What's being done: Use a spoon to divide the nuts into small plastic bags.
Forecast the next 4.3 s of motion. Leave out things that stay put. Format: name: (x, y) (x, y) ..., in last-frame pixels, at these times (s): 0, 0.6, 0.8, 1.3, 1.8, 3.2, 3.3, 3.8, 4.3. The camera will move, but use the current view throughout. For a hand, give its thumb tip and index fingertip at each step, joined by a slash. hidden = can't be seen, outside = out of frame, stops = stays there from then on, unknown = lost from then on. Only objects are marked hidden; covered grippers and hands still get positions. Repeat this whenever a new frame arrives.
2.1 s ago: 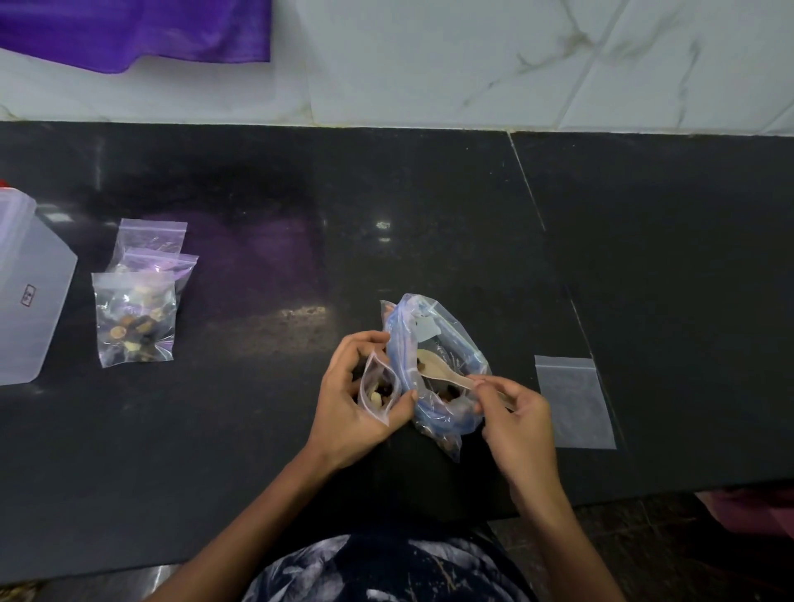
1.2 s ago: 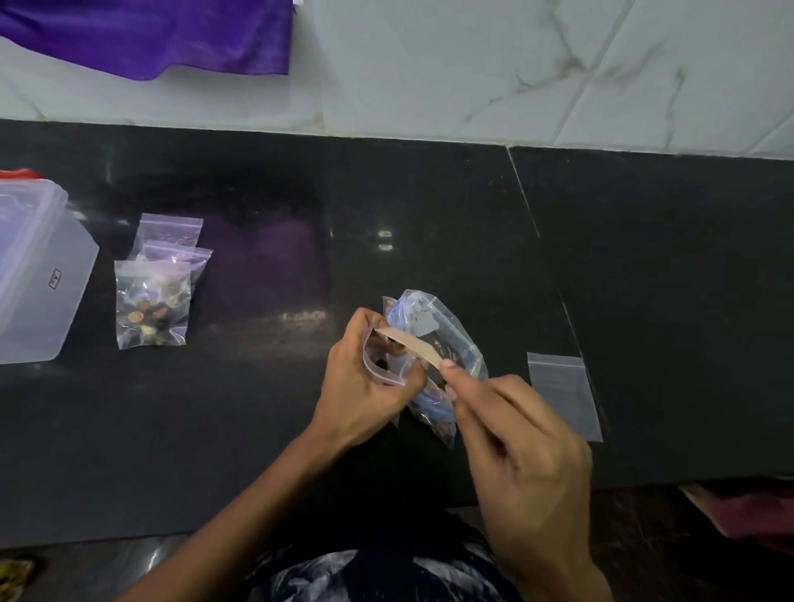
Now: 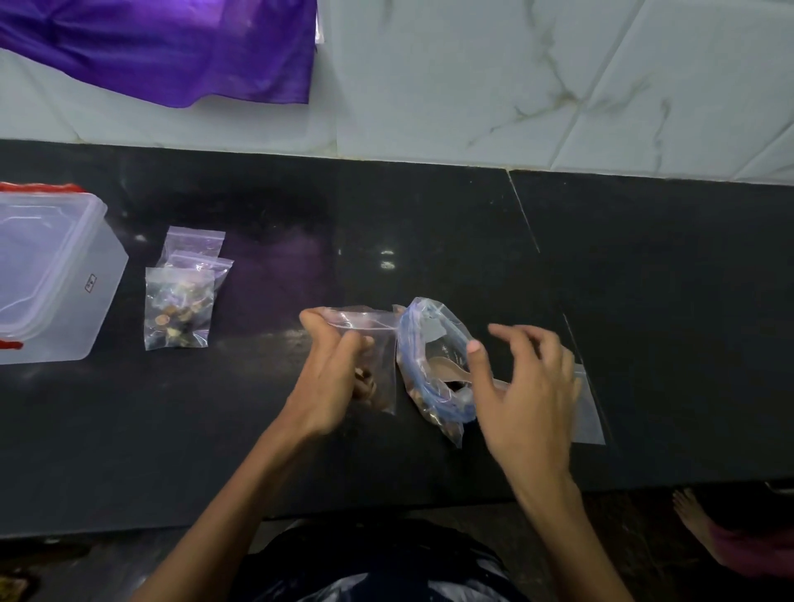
small clear zip bag: (366, 360) (318, 349) (304, 344) (283, 331) (272, 323) (159, 337) stops
left hand: (365, 333)/(347, 324) (317, 306)/(326, 316) (291, 308)/(309, 312) (254, 269)/(275, 308) (233, 262)/(247, 309) (204, 332)/(202, 337) (237, 334)/(234, 338) (341, 313)/(335, 318) (423, 295)/(414, 301)
right hand: (466, 343)/(482, 322) (326, 304)/(310, 308) (308, 302)/(299, 303) (298, 278)/(298, 292) (292, 280)/(283, 317) (318, 342)/(320, 349) (347, 354)/(349, 357) (374, 353)/(375, 354) (477, 340)/(478, 336)

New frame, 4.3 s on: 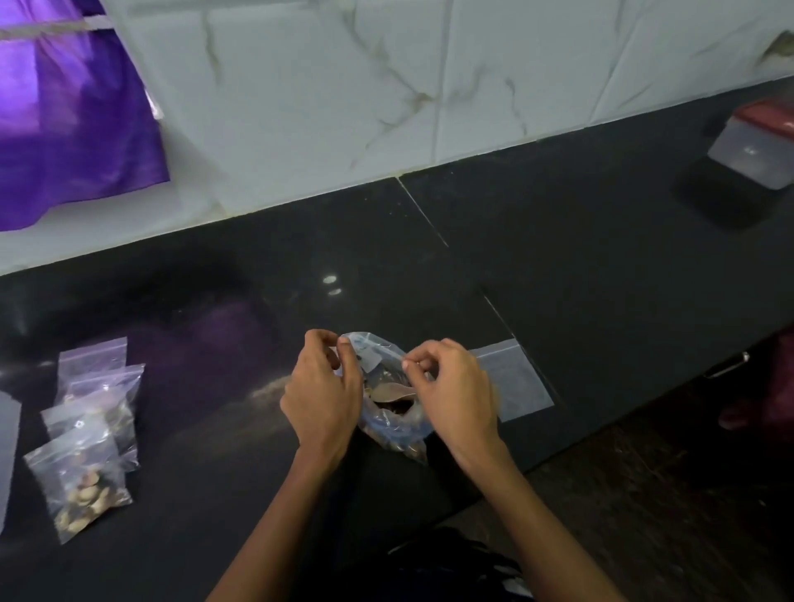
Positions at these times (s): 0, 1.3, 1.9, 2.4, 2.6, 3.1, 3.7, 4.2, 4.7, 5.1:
small clear zip bag: (512, 380) (462, 333) (338, 374) (322, 373) (322, 366) (316, 379) (322, 401) (331, 401) (334, 422) (334, 433)
left hand: (342, 336)/(336, 343) (415, 315)/(391, 318) (308, 344)/(335, 354) (307, 364)/(322, 358) (321, 359)/(320, 353) (316, 361)/(328, 371) (321, 379)/(308, 399) (374, 422)/(344, 349) (370, 422)/(342, 375) (373, 433)/(336, 391)
right hand: (406, 359)/(406, 355) (465, 318)/(480, 324) (337, 378)/(333, 374) (312, 388)/(307, 361) (312, 393)/(307, 353) (322, 364)/(313, 368) (343, 381)/(339, 384) (337, 392)/(300, 376) (339, 393)/(321, 390) (429, 393)/(441, 369)

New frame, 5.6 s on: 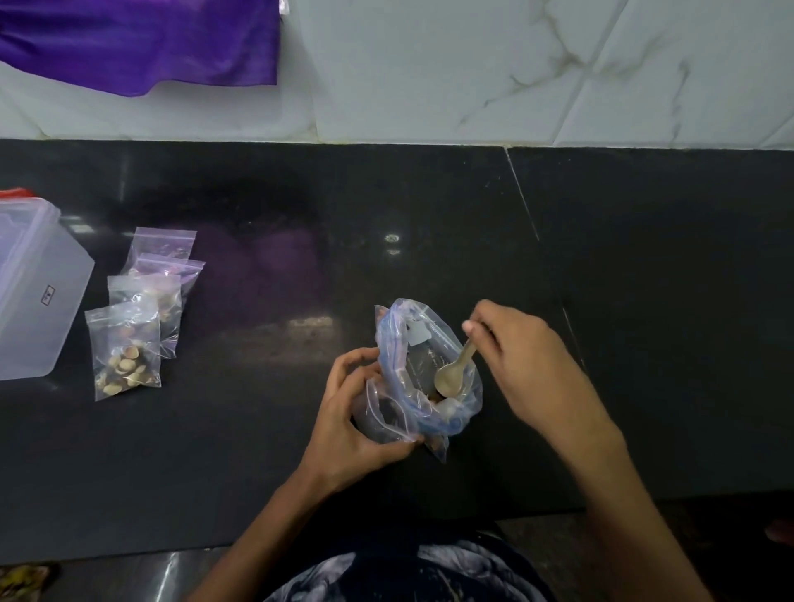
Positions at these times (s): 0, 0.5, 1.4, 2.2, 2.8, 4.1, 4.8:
beige spoon: (466, 355) (463, 360) (456, 372) (456, 370) (490, 362) (447, 339) (440, 370)
small clear zip bag: (383, 411) (384, 418) (379, 413) (376, 411) (375, 399) (370, 386) (367, 387)
left hand: (424, 438)/(404, 369) (422, 441)/(399, 383) (419, 436)/(398, 381) (416, 438)/(387, 379) (414, 396)/(385, 359) (407, 389)/(383, 360) (403, 387)/(383, 364)
right hand: (465, 317)/(471, 336) (467, 314)/(469, 334) (480, 338)/(470, 359) (495, 357)/(481, 378) (548, 350)/(524, 360) (461, 340)/(454, 339) (459, 373)/(444, 369)

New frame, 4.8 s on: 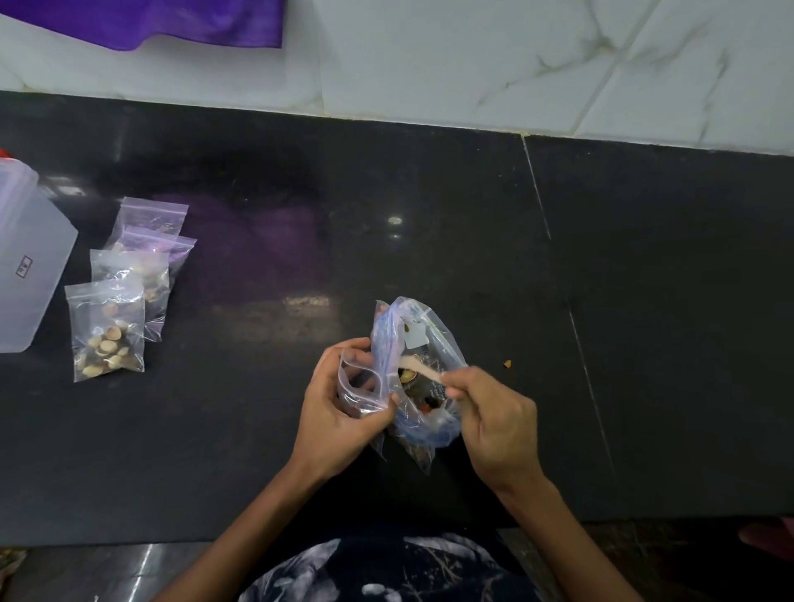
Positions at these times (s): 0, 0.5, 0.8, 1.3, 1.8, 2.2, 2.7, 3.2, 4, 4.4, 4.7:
beige spoon: (440, 377) (459, 383) (456, 405) (451, 394) (485, 394) (416, 411) (454, 390) (427, 374) (447, 409) (433, 399) (436, 399)
left hand: (399, 391)/(379, 363) (400, 393)/(379, 369) (397, 395)/(377, 370) (396, 397)/(377, 362) (400, 398)/(376, 362) (402, 396)/(380, 360) (397, 394)/(373, 354) (389, 397)/(373, 365) (396, 400)/(375, 375) (391, 406)/(374, 373) (389, 406)/(372, 360)
right hand: (459, 379)/(443, 374) (488, 384)/(472, 388) (488, 390)/(473, 414) (490, 389)/(472, 403) (541, 398)/(517, 411) (436, 434)/(441, 423) (481, 418)/(477, 407) (439, 376)/(431, 370) (475, 391)/(467, 419) (457, 387)/(443, 406) (472, 396)/(455, 413)

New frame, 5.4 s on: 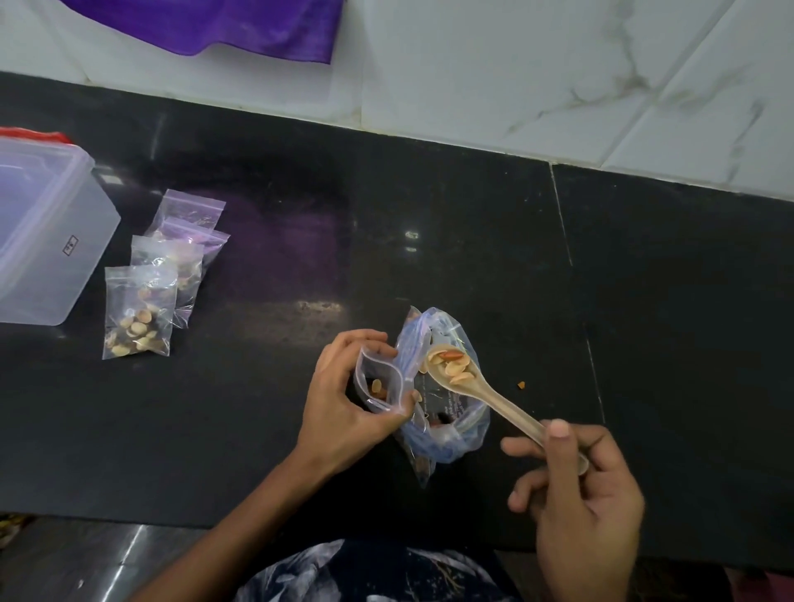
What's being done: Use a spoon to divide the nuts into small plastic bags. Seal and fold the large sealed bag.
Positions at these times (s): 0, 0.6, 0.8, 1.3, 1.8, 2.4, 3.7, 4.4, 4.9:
beige spoon: (500, 403) (439, 404) (448, 399) (476, 399) (476, 401) stops
small clear zip bag: (380, 385) (389, 376) (390, 376) (379, 352) (374, 370) (310, 376) (150, 330) (130, 338) (130, 338)
left hand: (418, 389)/(401, 353) (432, 389)/(406, 353) (431, 389)/(405, 353) (437, 382)/(377, 345) (372, 343)/(385, 333) (293, 332)/(301, 350) (94, 334)/(99, 330) (158, 324)/(145, 304) (353, 350)/(345, 333)
right hand: (565, 422)/(538, 436) (446, 439)/(457, 425) (460, 436)/(455, 422) (494, 396)/(512, 379) (387, 316)/(379, 319) (306, 330)/(297, 337) (155, 332)/(158, 329) (245, 323)/(251, 324) (489, 385)/(506, 374)

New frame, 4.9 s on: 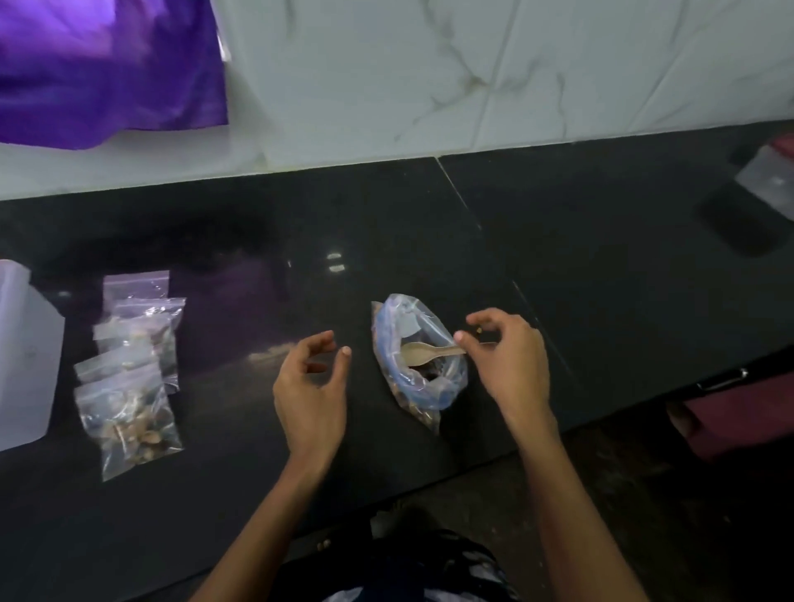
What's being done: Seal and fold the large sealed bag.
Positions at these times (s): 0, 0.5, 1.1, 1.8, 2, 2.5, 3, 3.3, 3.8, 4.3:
beige spoon: (449, 351) (492, 319) (527, 329) (530, 314) stops
left hand: (344, 344)/(333, 333) (383, 337)/(373, 330) (389, 337)/(386, 332) (387, 341)/(386, 335) (386, 343)/(386, 338) (378, 332)/(370, 328) (394, 303)/(393, 316) (398, 312)/(394, 328) (396, 307)/(387, 311) (388, 328)/(377, 334)
right hand: (456, 331)/(465, 319) (499, 326)/(499, 320) (526, 347)/(527, 352) (483, 319)/(483, 321) (456, 302)/(450, 305) (442, 287)/(432, 286) (403, 296)/(396, 313) (397, 311)/(387, 303) (404, 303)/(396, 304) (422, 323)/(424, 311)

